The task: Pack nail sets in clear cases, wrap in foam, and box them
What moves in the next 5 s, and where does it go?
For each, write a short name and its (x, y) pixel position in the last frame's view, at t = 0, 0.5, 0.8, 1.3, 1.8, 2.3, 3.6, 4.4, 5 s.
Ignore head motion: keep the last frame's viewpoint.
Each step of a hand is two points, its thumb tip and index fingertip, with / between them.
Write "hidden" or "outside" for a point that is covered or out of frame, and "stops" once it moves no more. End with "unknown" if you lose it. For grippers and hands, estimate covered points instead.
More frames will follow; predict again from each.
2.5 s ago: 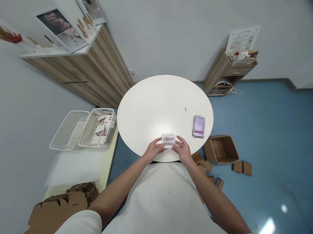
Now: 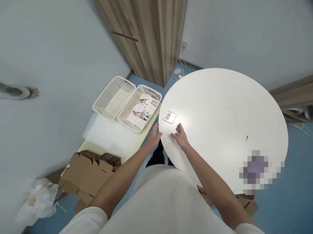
white foam sheet: (108, 135) (108, 135) (108, 135) (105, 134) (107, 133) (104, 133) (197, 150) (200, 146) (202, 147)
left hand: (162, 133)/(157, 122) (135, 154)/(133, 147) (121, 162)/(120, 156) (118, 150)/(118, 145) (120, 141)/(120, 139) (115, 145)/(114, 141) (184, 151)/(181, 136) (187, 153)/(189, 143) (183, 146)/(181, 134)
right hand: (171, 134)/(180, 123) (157, 146)/(158, 136) (136, 157)/(136, 151) (119, 150)/(121, 138) (121, 137)/(120, 129) (119, 134)/(111, 134) (209, 170)/(212, 160) (206, 163)/(207, 154) (203, 155)/(204, 146)

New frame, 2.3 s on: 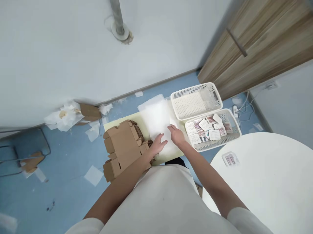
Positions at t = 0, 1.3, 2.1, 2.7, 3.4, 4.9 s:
clear case of press-on nails: (230, 159) (230, 159) (230, 159) (230, 159) (231, 160) (224, 218)
white foam sheet: (159, 120) (237, 212) (237, 208) (243, 213) stops
left hand: (166, 142)/(164, 135) (226, 203)/(231, 187) (222, 204)/(229, 196) (227, 197)/(232, 185) (226, 161)/(225, 154) (216, 220)/(226, 217)
right hand: (174, 134)/(167, 128) outside (233, 229)/(239, 221) (241, 224)/(247, 216) (225, 171)/(232, 164) (217, 230)/(224, 222)

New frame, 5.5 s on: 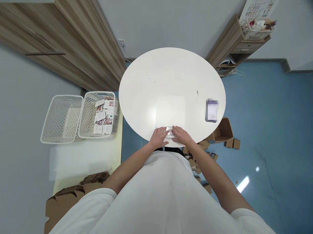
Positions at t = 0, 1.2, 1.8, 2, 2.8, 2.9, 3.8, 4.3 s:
white foam sheet: (171, 119) (170, 113) (171, 115) (169, 118) (167, 117) (166, 116) (167, 116) (163, 118)
left hand: (168, 143)/(170, 132) (169, 123)/(170, 115) (169, 128)/(172, 119) (170, 133)/(172, 125) (159, 120)/(158, 122) (158, 120)/(156, 120) (165, 126)/(169, 119) (159, 127)/(152, 120)
right hand: (173, 139)/(171, 132) (176, 117)/(173, 119) (174, 126)/(173, 118) (174, 132)/(172, 127) (174, 118)/(175, 118) (174, 117)/(175, 118) (177, 119)/(178, 119) (171, 122)/(170, 118)

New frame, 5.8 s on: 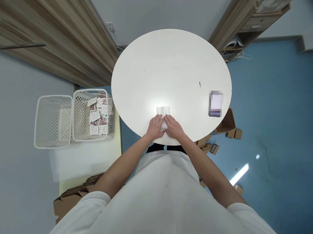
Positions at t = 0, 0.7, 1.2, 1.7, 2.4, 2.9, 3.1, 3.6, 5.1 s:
white foam sheet: (163, 118) (166, 125) (167, 121) (161, 119) (125, 101) stops
brown cardboard mailer box: (73, 205) (73, 205) (73, 205) (73, 205) (73, 205) (73, 205) (73, 205) (73, 205) (76, 232)
left hand: (165, 130)/(165, 119) (166, 131)/(167, 126) (164, 126)/(164, 126) (157, 125)/(155, 122) (125, 112)/(122, 105) (128, 121)/(118, 112) (130, 134)/(121, 127) (115, 184)/(111, 178) outside/(100, 227)
right hand: (166, 129)/(164, 118) (171, 129)/(172, 130) (173, 127)/(173, 117) (165, 129)/(165, 119) (127, 113)/(129, 103) (130, 119)/(133, 104) (135, 127)/(135, 113) (117, 174)/(115, 169) (87, 233)/(84, 216)

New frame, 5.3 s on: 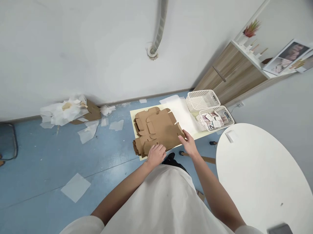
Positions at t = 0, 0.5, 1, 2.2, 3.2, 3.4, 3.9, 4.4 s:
brown cardboard mailer box: (161, 132) (198, 141) (244, 169) (245, 177) (239, 174) (237, 174) (234, 172) (236, 173)
left hand: (163, 151)/(165, 153) (195, 164)/(194, 149) (223, 162)/(221, 160) (228, 180)/(238, 177) (231, 175)/(245, 172) (225, 173)/(241, 167) (225, 162)/(226, 157) (232, 169)/(230, 165)
right hand: (181, 136)/(182, 129) (223, 156)/(221, 148) (270, 204)/(263, 196) (268, 202)/(267, 203) (246, 189)/(259, 186) (232, 190)/(245, 183) (230, 188)/(243, 181) (229, 186)/(241, 179)

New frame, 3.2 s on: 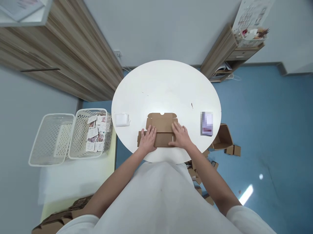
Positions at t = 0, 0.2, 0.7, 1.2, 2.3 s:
brown cardboard mailer box: (161, 131) (160, 135) (156, 138) stops
left hand: (156, 147)/(158, 129) (152, 154)/(152, 134) (142, 149)/(139, 143) (148, 150)/(146, 145) (150, 158)/(147, 134)
right hand: (169, 142)/(171, 125) (167, 155)/(167, 135) (165, 156)/(165, 137) (163, 156)/(162, 138) (167, 157)/(163, 136)

